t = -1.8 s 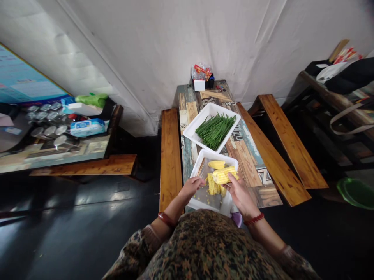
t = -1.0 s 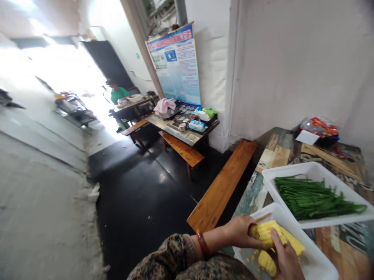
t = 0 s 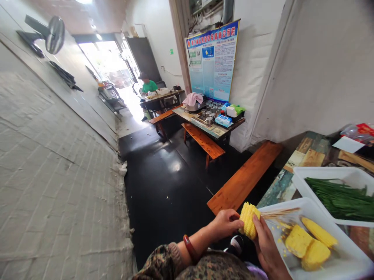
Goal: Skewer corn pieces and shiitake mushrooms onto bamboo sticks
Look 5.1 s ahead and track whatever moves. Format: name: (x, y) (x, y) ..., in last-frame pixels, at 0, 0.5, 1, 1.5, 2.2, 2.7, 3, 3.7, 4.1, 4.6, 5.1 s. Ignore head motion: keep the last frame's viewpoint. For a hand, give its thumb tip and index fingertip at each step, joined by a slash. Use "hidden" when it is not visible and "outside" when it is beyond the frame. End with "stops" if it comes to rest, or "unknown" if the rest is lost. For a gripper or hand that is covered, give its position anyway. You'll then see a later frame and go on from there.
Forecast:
yellow corn piece: (250, 220) (248, 232) (264, 237) (344, 272) (363, 264) (367, 262) outside (364, 267) (335, 250) (357, 257) (348, 254)
left hand: (245, 226)/(243, 225) (243, 243)/(241, 241) (255, 247)/(258, 247) (326, 262)/(323, 269) (344, 270)/(349, 274) (356, 269)/(347, 270) (359, 270)/(355, 275) outside (325, 262)/(329, 267) (359, 273)/(351, 276) (336, 265)/(337, 269)
right hand: (254, 217)/(251, 213) (247, 227)/(247, 222) (267, 230)/(264, 224) (364, 271)/(338, 255) outside/(364, 255) outside/(360, 249) outside/(373, 260) outside/(372, 256) (348, 247)/(340, 235) outside/(349, 244) (368, 251)/(351, 242)

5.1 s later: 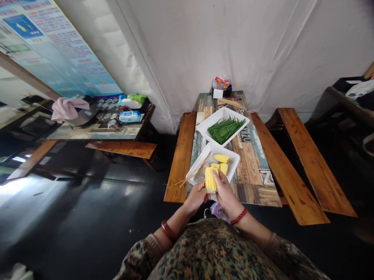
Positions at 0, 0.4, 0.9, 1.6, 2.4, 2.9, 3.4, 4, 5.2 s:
right hand: (213, 172)/(211, 170) (214, 171)/(214, 167) (212, 172)/(214, 164) (215, 171)/(213, 168) (212, 173)/(214, 165) (210, 176)/(215, 165) (218, 171)/(216, 165) (216, 175)/(218, 167) (223, 178)/(222, 176)

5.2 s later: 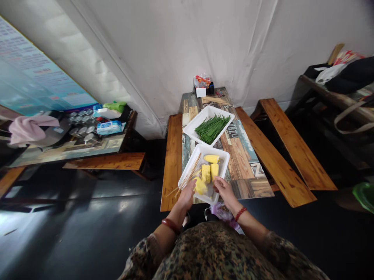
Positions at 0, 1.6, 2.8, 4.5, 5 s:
right hand: (214, 181)/(213, 178) (203, 188)/(202, 184) (193, 195)/(188, 184) unknown

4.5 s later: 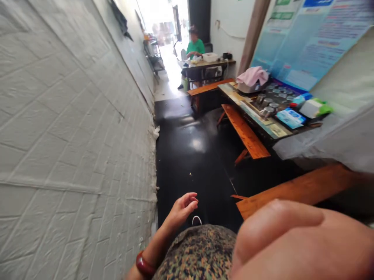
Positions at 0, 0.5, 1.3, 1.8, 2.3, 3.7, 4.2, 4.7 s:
left hand: (191, 198)/(192, 192) (170, 150)/(172, 153) (156, 95)/(157, 101) (153, 90)/(153, 94) (150, 89)/(149, 89) (150, 57)/(149, 58) unknown

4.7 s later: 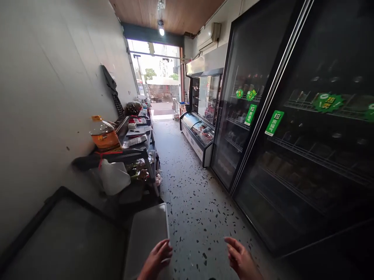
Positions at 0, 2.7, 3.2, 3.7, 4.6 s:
left hand: (176, 234)/(176, 235) (171, 108)/(173, 108) unknown
right hand: (226, 247)/(224, 243) (177, 108)/(180, 108) (175, 102)/(175, 104) (173, 102)/(173, 102) (176, 100)/(176, 101)

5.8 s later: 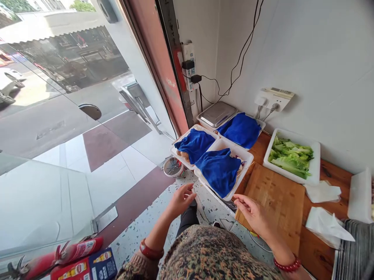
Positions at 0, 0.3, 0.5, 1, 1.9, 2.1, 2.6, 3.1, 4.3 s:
blue cloth: (195, 145) (195, 145) (193, 143) (193, 133) (202, 142) (201, 141) (198, 135) (194, 127) (190, 128)
shiitake mushroom skewers: hidden hidden hidden (180, 131) (184, 137) (184, 137) (182, 130) hidden (189, 111)
left hand: (196, 193)/(195, 186) (175, 150)/(174, 146) (176, 143)/(177, 138) (185, 141)/(184, 142) (183, 139)/(183, 141) (186, 138)/(185, 140) (185, 129)/(184, 132) (190, 130)/(188, 132) (191, 112)/(196, 114)
right hand: (237, 202)/(233, 198) (207, 166)/(206, 166) (191, 151)/(191, 152) (186, 134)/(189, 135) (199, 143)/(205, 143) (197, 143)/(202, 143) (198, 138)/(201, 134) (191, 127)/(189, 126) (190, 129)/(189, 132)

